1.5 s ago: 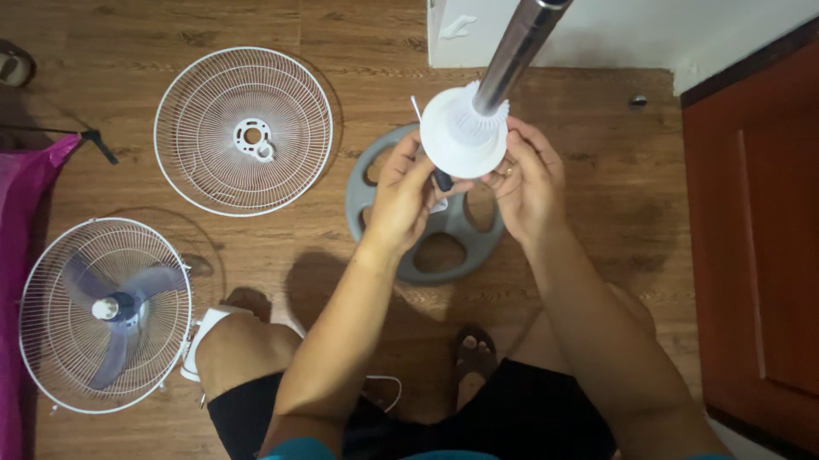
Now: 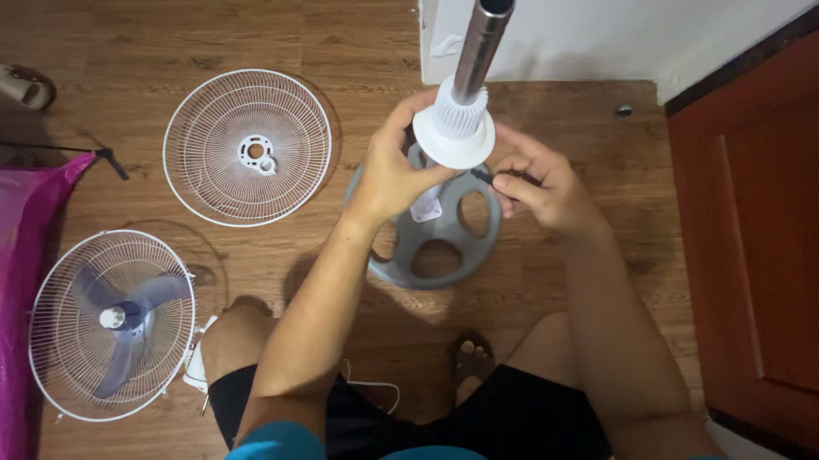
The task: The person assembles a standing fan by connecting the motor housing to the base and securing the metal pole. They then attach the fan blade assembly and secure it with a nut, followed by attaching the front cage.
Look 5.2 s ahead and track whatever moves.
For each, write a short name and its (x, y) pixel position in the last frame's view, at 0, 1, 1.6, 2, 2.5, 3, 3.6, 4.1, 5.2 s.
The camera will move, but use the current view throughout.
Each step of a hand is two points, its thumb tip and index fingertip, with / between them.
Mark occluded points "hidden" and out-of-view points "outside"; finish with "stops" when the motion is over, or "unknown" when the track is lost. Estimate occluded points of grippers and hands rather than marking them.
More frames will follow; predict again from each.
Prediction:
left hand: (463, 169)/(442, 92) (463, 162)/(433, 100) (459, 157)/(442, 107) (463, 143)/(444, 101) (469, 139)/(451, 101) (467, 135)/(448, 98) (464, 139)/(445, 96) stops
right hand: (499, 181)/(493, 129) (482, 155)/(475, 141) (467, 183)/(470, 173) (449, 172)/(444, 158) (447, 173)/(439, 165) (440, 163)/(434, 154) (425, 162)/(416, 148) stops

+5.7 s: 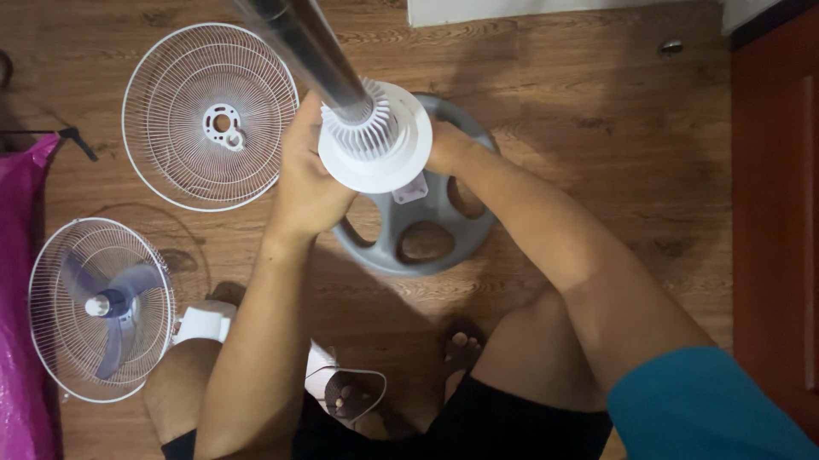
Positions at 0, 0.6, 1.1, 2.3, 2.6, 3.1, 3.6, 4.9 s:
fan stand (metal pole with white collar on grey base): (376, 143) (372, 144) (371, 145) (370, 147) (375, 148) (372, 151) (376, 159) (366, 157)
left hand: (388, 154)/(364, 88) (387, 155)/(360, 90) (386, 157)/(357, 91) (387, 156)/(361, 98) (390, 161)/(366, 100) (391, 159)/(367, 102) (388, 171)/(369, 116) (403, 158)/(373, 112)
right hand: (379, 149)/(369, 125) (394, 149)/(387, 131) (393, 145)/(388, 130) (407, 155)/(394, 143) (397, 148)/(396, 126) (361, 152)/(356, 133) (357, 151)/(352, 129) (420, 173)/(413, 167)

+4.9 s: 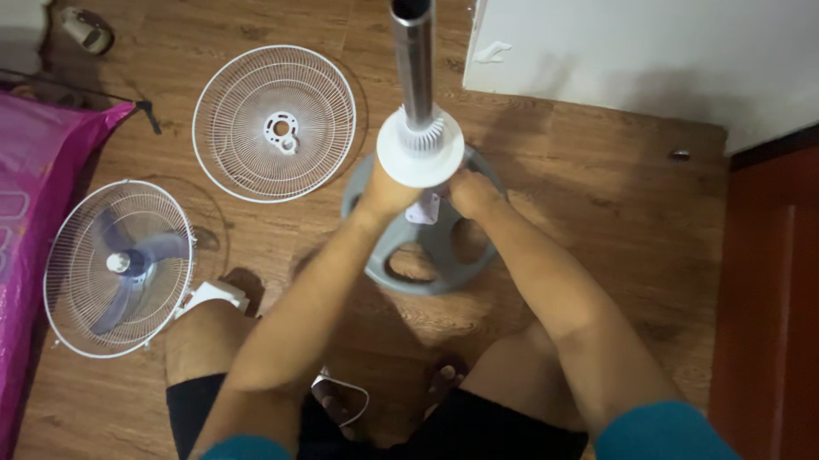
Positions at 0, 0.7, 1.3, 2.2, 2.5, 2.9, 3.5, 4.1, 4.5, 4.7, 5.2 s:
left hand: (449, 159)/(433, 119) (452, 161)/(445, 125) (452, 155)/(448, 124) (455, 161)/(451, 130) (452, 163)/(449, 131) (450, 162)/(449, 133) (449, 163)/(445, 131) (441, 156)/(420, 110) (433, 175)/(411, 113) (432, 173)/(411, 117) (430, 172)/(411, 122)
right hand: (448, 194)/(442, 189) (447, 194)/(441, 196) (438, 188)/(437, 180) (438, 186)/(435, 179) (443, 189)/(430, 177) (442, 190)/(433, 175) (437, 193)/(431, 176) (438, 188)/(435, 173) (439, 179)/(432, 165) (436, 172)/(423, 155) (414, 161)/(405, 145)

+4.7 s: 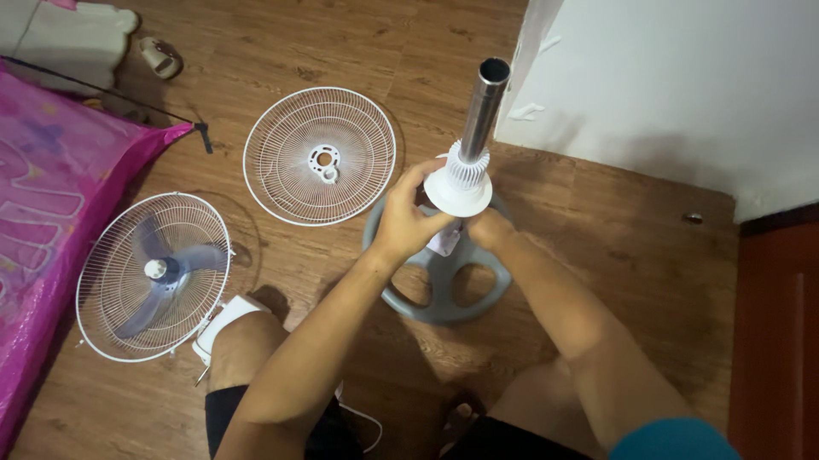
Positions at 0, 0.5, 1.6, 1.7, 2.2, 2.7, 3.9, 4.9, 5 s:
right hand: (455, 211)/(445, 195) (439, 200)/(432, 185) (457, 219)/(451, 211) (457, 220)/(451, 213) (463, 227)/(459, 221) (461, 226)/(457, 213) (460, 224)/(452, 210) stops

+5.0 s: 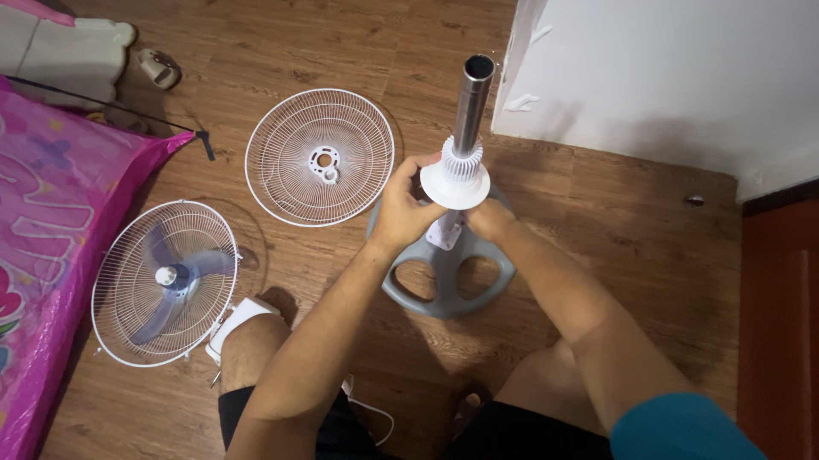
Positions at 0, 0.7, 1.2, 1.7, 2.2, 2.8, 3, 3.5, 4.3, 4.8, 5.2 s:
right hand: (461, 213)/(451, 196) (469, 219)/(456, 202) (461, 219)/(457, 202) (460, 218)/(453, 198) (458, 218)/(449, 199) (464, 223)/(461, 208) (471, 219)/(466, 211) (461, 225)/(459, 215) (463, 216)/(459, 203) (461, 219)/(457, 211) (466, 216)/(460, 212)

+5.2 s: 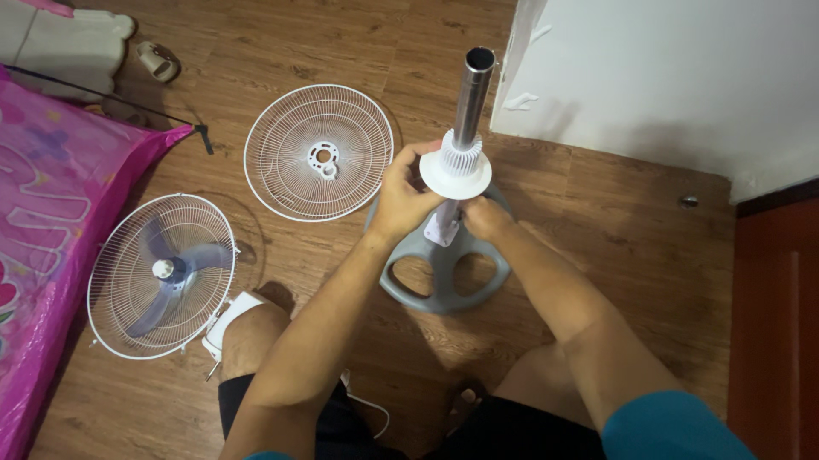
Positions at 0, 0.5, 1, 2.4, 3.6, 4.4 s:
right hand: (464, 212)/(458, 209) (466, 214)/(457, 213) (466, 213)/(458, 207) (467, 217)/(461, 210) (433, 174)/(433, 164) (433, 178)/(437, 170)

